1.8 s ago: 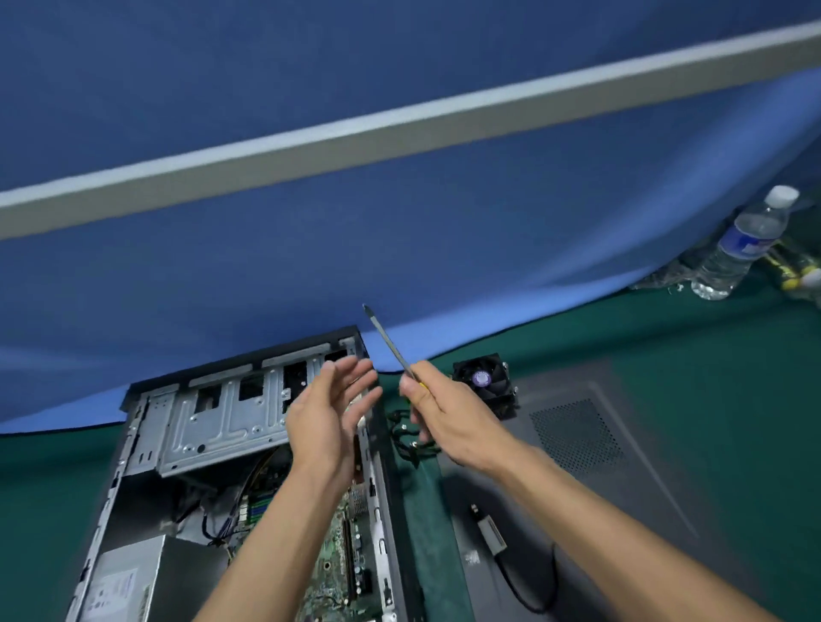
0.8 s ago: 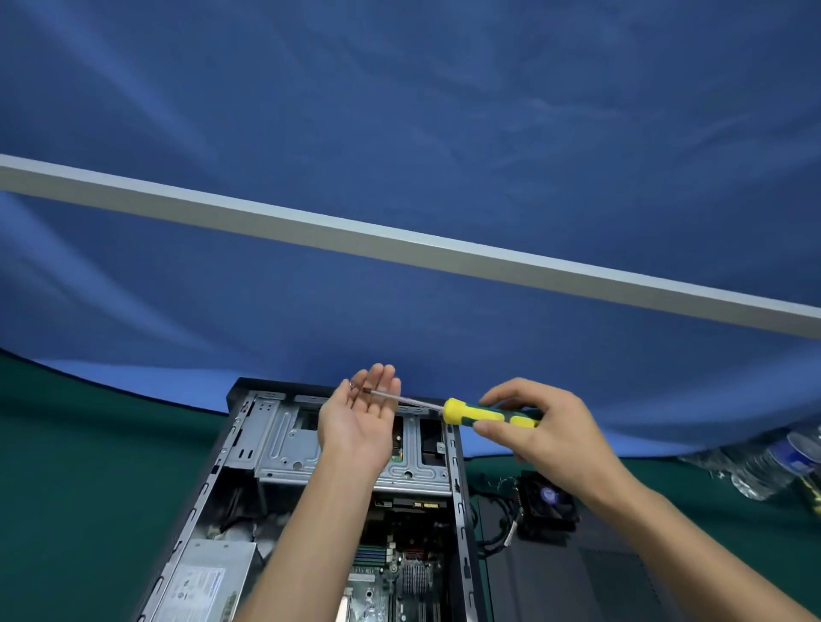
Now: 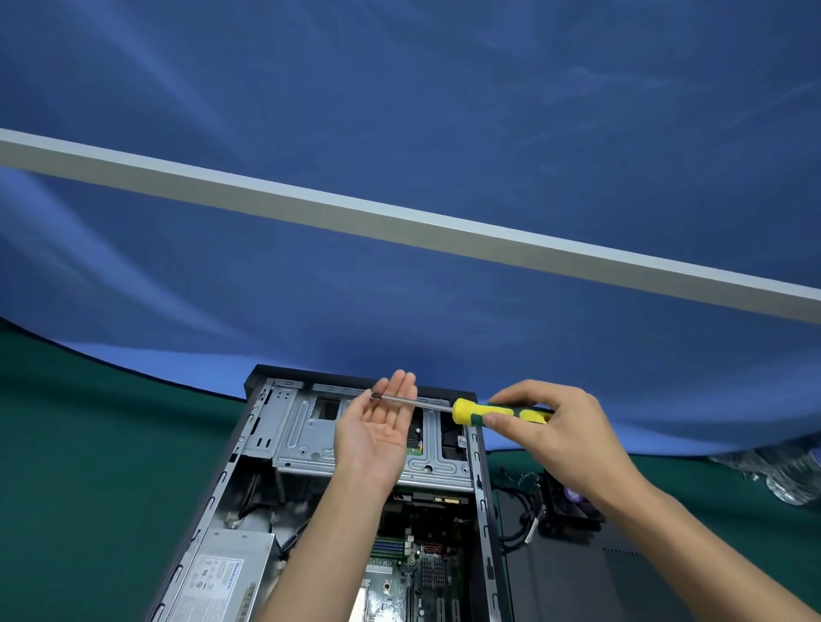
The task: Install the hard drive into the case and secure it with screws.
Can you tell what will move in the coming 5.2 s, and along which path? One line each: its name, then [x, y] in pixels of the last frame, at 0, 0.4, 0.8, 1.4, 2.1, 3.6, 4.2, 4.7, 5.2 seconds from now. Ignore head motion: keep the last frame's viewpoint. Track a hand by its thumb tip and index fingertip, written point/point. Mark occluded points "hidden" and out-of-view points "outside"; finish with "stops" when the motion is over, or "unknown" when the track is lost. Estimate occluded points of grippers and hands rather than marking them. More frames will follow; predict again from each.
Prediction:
yellow and green screwdriver: [463, 412] [452, 397] [448, 406] [452, 407] [448, 415] [462, 429] [458, 420] stops
small metal screw: [372, 395] [376, 396] [368, 408] [366, 408] [372, 422] [404, 444] [403, 435] stops
left hand: [378, 388]/[392, 379] [376, 395]/[396, 387] [366, 406]/[389, 398] [363, 403]/[382, 401] [373, 414]/[388, 417] [397, 477]/[396, 491] [421, 475]/[401, 483] [418, 466]/[399, 480] [415, 467]/[395, 479]
right hand: [484, 413]/[490, 410] [462, 387]/[474, 395] [463, 399]/[474, 402] [468, 401]/[474, 402] [458, 411]/[470, 409] [482, 410]/[491, 413] [478, 400]/[487, 403] stops

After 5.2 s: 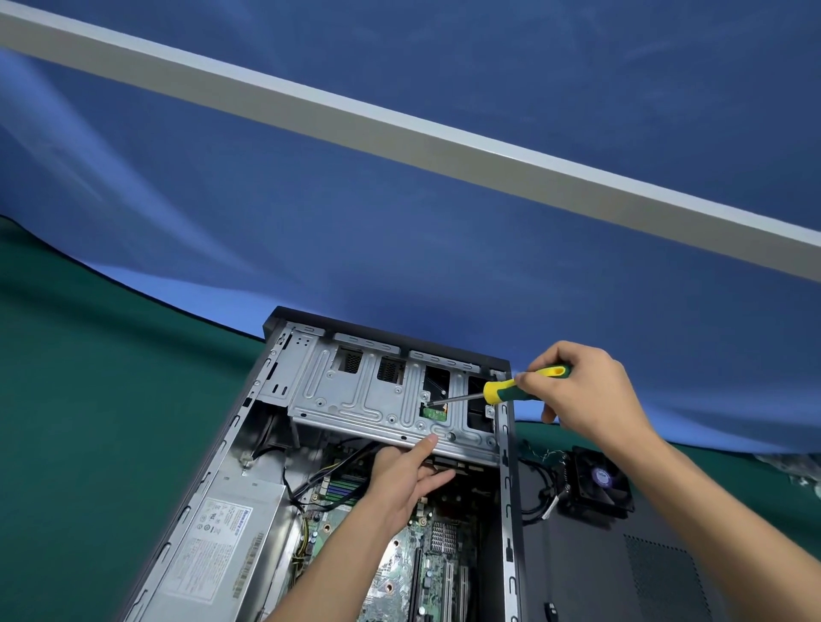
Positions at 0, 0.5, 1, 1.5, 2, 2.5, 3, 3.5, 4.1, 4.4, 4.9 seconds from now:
yellow and green screwdriver: [494, 392] [487, 404] [478, 401] [450, 386] [448, 387] [446, 393] [454, 395] [454, 399] [456, 402] [456, 399] [458, 407]
small metal screw: [428, 404] [422, 424] [423, 424] [416, 427] [414, 429] stops
left hand: [437, 434]/[414, 441] [440, 436]/[421, 446] [441, 438]/[437, 445] [440, 435]/[435, 442] [440, 436]/[436, 441] [440, 436]/[432, 442] [440, 437]/[432, 444] [440, 435]/[430, 444] stops
right hand: [518, 372]/[528, 379] [511, 380]/[524, 385] [498, 378]/[512, 382] [457, 343]/[461, 344] [448, 341]/[471, 342] [447, 342]/[472, 338] [463, 350]/[483, 335] [456, 359]/[473, 349] [467, 367]/[485, 362] [464, 354]/[486, 362] [471, 360]/[500, 379]

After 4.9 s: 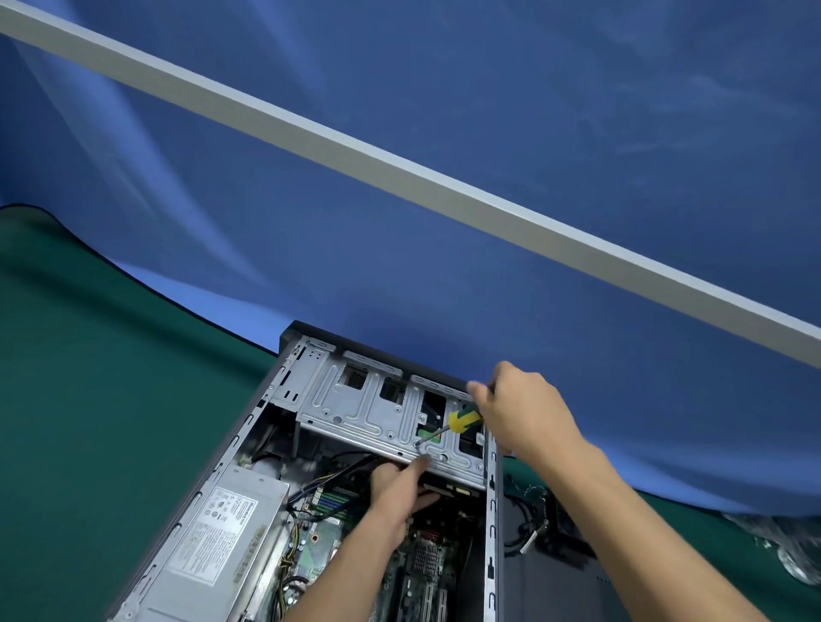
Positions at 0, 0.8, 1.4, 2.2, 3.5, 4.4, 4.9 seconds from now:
yellow and green screwdriver: [458, 422] [458, 421] [450, 418] [447, 423] [518, 525] [525, 519] [548, 465]
left hand: [432, 454]/[422, 469] [434, 454]/[423, 469] [432, 454]/[425, 465] [428, 457]/[419, 464] [422, 451]/[432, 493] [422, 449]/[428, 479] [487, 437]/[496, 474]
right hand: [473, 382]/[497, 401] [482, 379]/[501, 399] [471, 375]/[490, 392] [457, 403]/[480, 406] [503, 528]/[506, 547] [503, 520]/[502, 531] [510, 470]/[521, 475]

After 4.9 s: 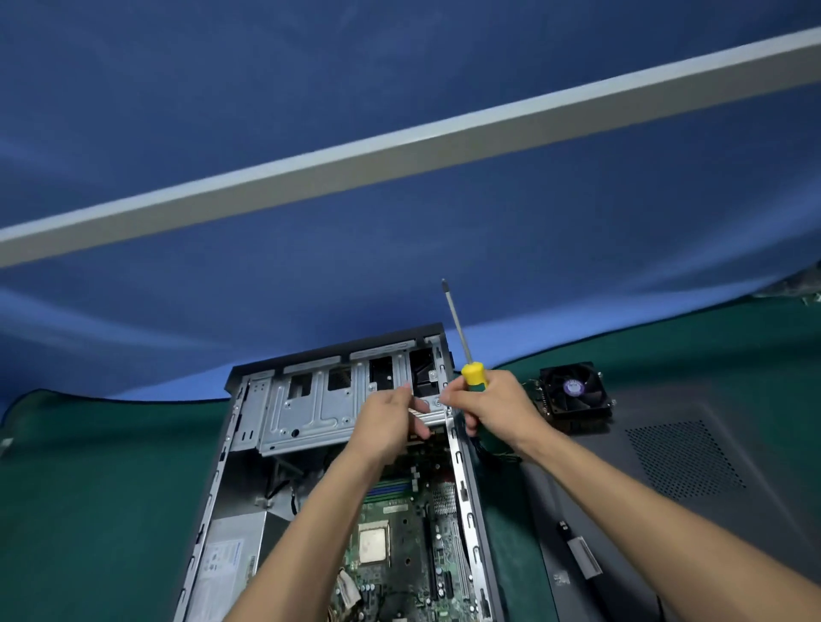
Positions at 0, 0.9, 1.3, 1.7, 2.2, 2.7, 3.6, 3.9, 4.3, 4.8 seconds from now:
yellow and green screwdriver: [473, 373] [433, 377] [437, 383] [440, 385] [440, 364] [451, 359] [463, 355] [447, 360] [433, 362] [437, 358]
small metal screw: hidden [344, 355] [336, 360] [337, 369] [346, 357] [375, 385] [422, 407] [418, 407] [412, 406] [410, 408]
left hand: [404, 381]/[425, 410] [354, 355]/[370, 350] [342, 359]/[362, 352] [339, 363]/[358, 360] [341, 348]/[363, 349] [375, 380]/[397, 375] [413, 415]/[414, 425] [416, 418]/[412, 427] [414, 417]/[404, 430] [406, 416]/[427, 453]
right hand: [442, 397]/[448, 398] [429, 390]/[430, 368] [431, 394]/[432, 374] [435, 398]/[434, 375] [469, 355]/[456, 343] [471, 332]/[491, 332] [469, 324]/[480, 321] [449, 328]/[456, 325] [427, 328]/[431, 327] [435, 322]/[441, 321]

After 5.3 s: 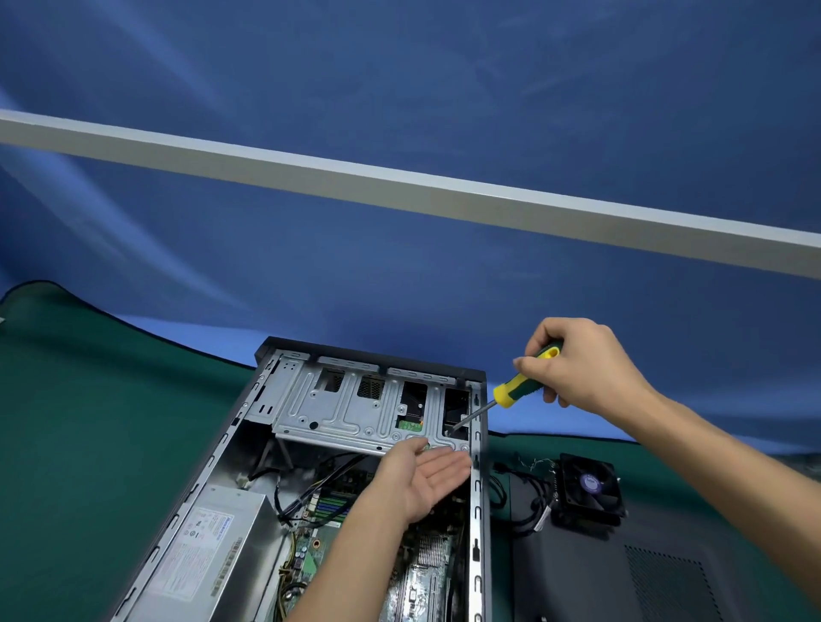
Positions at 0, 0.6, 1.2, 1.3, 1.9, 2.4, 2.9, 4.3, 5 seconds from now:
yellow and green screwdriver: [504, 395] [504, 402] [501, 414] [500, 416] [481, 428] [482, 430] [494, 430] [498, 434] [492, 427]
small metal screw: [453, 430] [436, 436] [430, 446] [428, 448] [423, 452] [421, 448] [424, 444] [435, 453] [430, 453]
left hand: [433, 441]/[457, 457] [444, 429]/[453, 431] [439, 440]/[446, 441] [437, 441]/[446, 443] [428, 443]/[439, 445] [422, 440]/[433, 442] [425, 441]/[434, 438] [439, 446]/[445, 449] [417, 449]/[453, 460]
right hand: [517, 359]/[530, 363] [523, 365]/[536, 370] [520, 377]/[536, 384] [519, 379]/[535, 386] [486, 400]/[510, 403] [489, 410]/[512, 410] [506, 412]/[527, 416] [509, 406]/[525, 409] [506, 398]/[521, 404]

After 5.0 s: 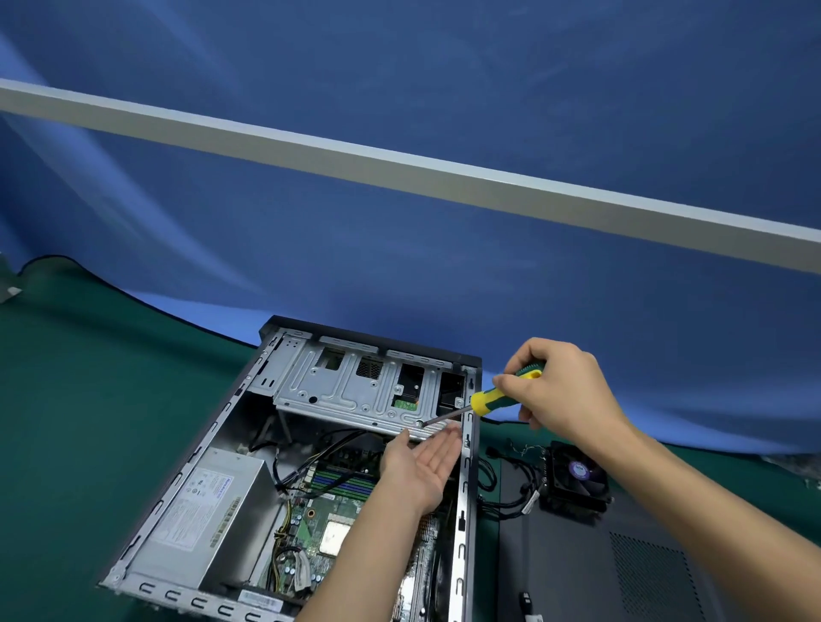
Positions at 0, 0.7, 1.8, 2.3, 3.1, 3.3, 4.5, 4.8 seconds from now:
yellow and green screwdriver: [481, 403] [494, 388] [480, 387] [469, 383] [469, 378] [472, 377] [461, 392] [463, 390]
small metal screw: [421, 425] [452, 424] [446, 424] [444, 424] [448, 426] [450, 426] hidden hidden
left hand: [410, 425]/[444, 438] [435, 429]/[417, 443] [436, 433]/[414, 441] [438, 436]/[425, 442] [434, 438]/[419, 439] [434, 437]/[418, 438] [432, 433]/[409, 438] [432, 432]/[411, 438]
right hand: [496, 376]/[509, 381] [503, 358]/[508, 358] [484, 356]/[490, 357] [465, 349]/[475, 339] [469, 333]/[482, 330] [462, 327]/[485, 320] [465, 351]/[473, 356] [451, 344]/[476, 342]

